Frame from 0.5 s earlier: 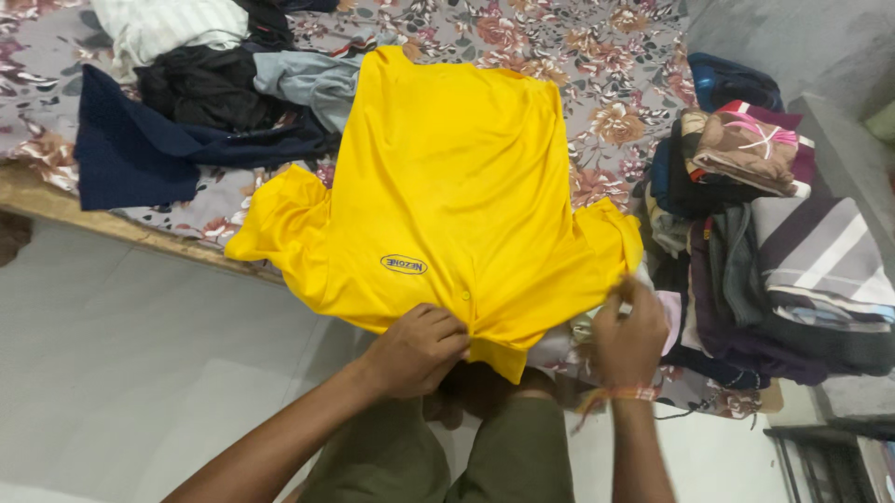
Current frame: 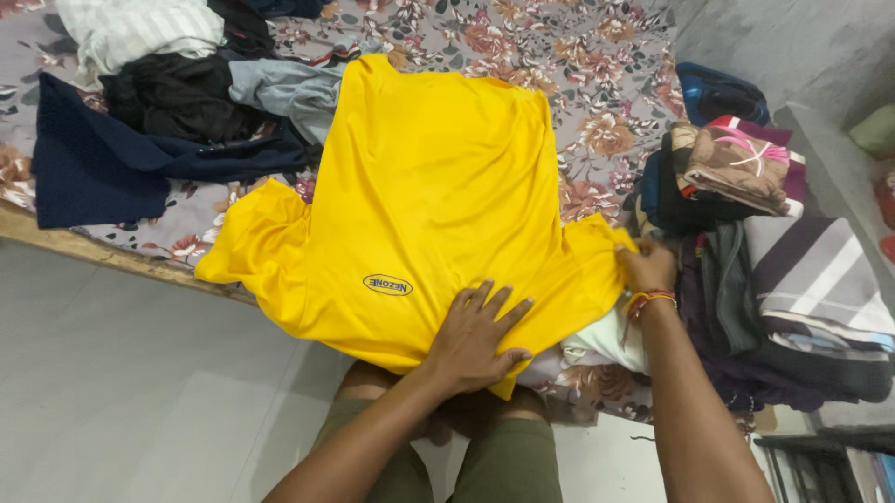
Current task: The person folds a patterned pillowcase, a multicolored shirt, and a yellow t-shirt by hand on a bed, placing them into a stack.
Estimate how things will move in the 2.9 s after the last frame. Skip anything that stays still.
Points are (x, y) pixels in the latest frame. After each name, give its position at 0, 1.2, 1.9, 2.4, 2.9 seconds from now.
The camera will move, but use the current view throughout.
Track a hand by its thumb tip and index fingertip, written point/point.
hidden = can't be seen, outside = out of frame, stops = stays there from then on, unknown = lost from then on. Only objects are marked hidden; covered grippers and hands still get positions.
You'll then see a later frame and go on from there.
left hand: (528, 355)/(528, 299) (524, 389)/(539, 341) (246, 251)/(213, 242) (186, 193)/(168, 188) (493, 336)/(493, 292)
right hand: (619, 246)/(634, 240) (508, 260)/(508, 233) (504, 283)/(505, 255) stops

